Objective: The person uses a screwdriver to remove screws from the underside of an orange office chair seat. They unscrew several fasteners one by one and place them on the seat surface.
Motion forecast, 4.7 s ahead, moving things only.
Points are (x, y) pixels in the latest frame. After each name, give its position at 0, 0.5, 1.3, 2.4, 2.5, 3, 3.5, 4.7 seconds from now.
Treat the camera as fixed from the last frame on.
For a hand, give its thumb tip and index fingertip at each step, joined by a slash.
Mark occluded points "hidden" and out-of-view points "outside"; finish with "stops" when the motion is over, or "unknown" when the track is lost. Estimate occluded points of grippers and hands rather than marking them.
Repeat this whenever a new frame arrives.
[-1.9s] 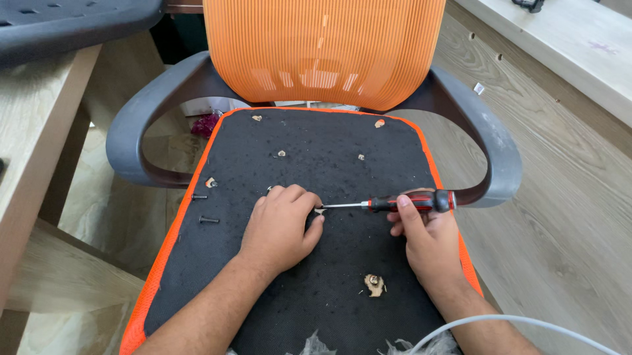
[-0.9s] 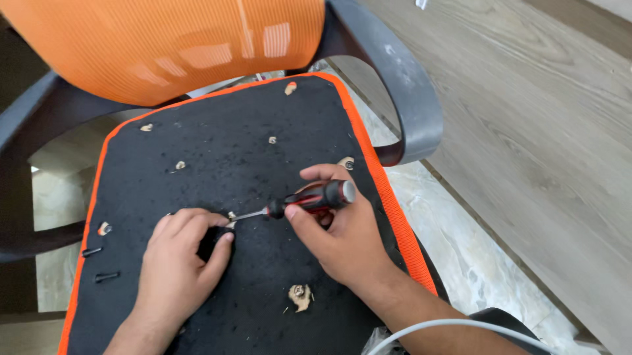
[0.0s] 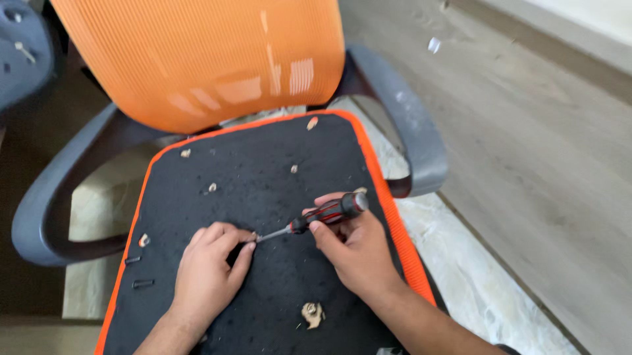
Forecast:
red and black screwdriver: (311, 219) (303, 201) (293, 212) (272, 209) (289, 203) (290, 205) (314, 199) (308, 192)
left hand: (251, 247)/(252, 239) (261, 241)/(261, 237) (259, 242)/(260, 237) (260, 242)/(261, 233) (261, 242)/(262, 231) (259, 242)/(258, 234) stops
right hand: (313, 227)/(318, 203) (308, 209)/(329, 152) (289, 196)/(319, 185) (273, 203)/(279, 167) (291, 180)/(317, 170) (297, 183)/(307, 154) (323, 168)/(342, 160) (315, 190)/(328, 165)

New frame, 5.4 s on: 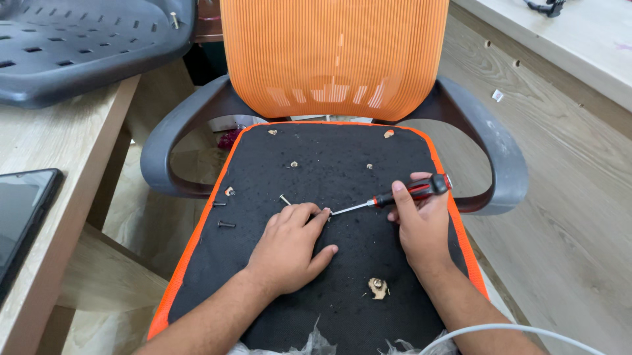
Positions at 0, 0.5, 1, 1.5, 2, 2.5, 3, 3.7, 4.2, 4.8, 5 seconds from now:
right hand: (397, 186)/(414, 179) (399, 192)/(414, 174) (401, 196)/(408, 178) (400, 189)/(403, 184) (396, 201)/(406, 182) (393, 198)/(402, 179) (387, 186)/(401, 185) (392, 182)/(405, 170) (396, 190)/(404, 177) stops

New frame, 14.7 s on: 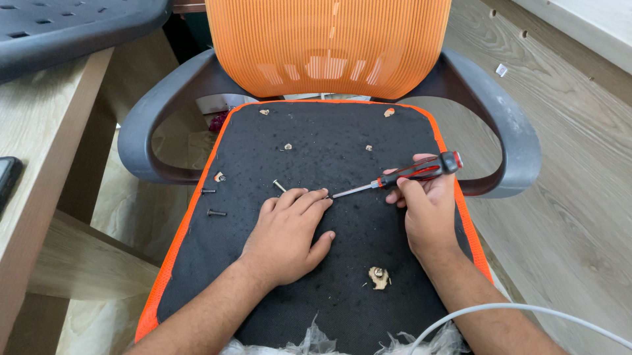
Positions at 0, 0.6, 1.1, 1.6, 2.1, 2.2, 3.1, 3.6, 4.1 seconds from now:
left hand: (328, 238)/(326, 201) (328, 238)/(326, 201) (328, 238)/(326, 201) (328, 238)/(326, 201) (328, 238)/(326, 201) (329, 238)/(326, 201) (318, 245)/(322, 218) (268, 263)/(277, 249) (262, 271)/(272, 253)

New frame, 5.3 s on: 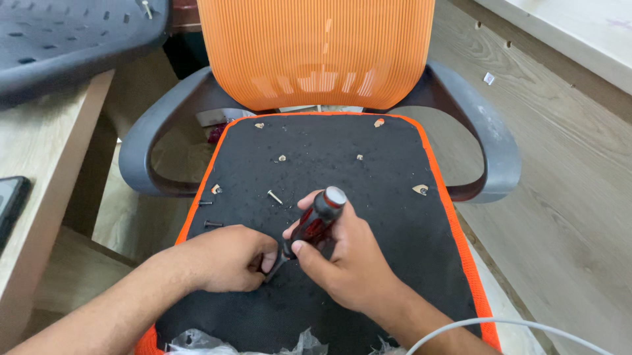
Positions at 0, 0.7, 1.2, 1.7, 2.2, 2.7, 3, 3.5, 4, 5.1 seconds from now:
red and black screwdriver: (304, 233) (285, 229) (263, 227) (257, 228) (253, 224) (261, 226) (258, 226) (254, 223) (253, 226) (248, 215)
left hand: (257, 282)/(259, 273) (254, 278)/(256, 267) (256, 283)/(261, 268) (259, 283)/(269, 257) (259, 283)/(268, 263) (259, 285)/(261, 269) (259, 285)/(256, 273) (265, 283)/(259, 272) (271, 283)/(262, 275) (265, 283)/(254, 281)
right hand: (301, 245)/(306, 206) (284, 244)/(284, 204) (246, 242)/(271, 199) (242, 245)/(259, 196) (244, 245)/(252, 211) (238, 243)/(264, 208) (238, 245)/(261, 219) (238, 244)/(261, 221) (238, 246)/(256, 225) (232, 241)/(253, 212)

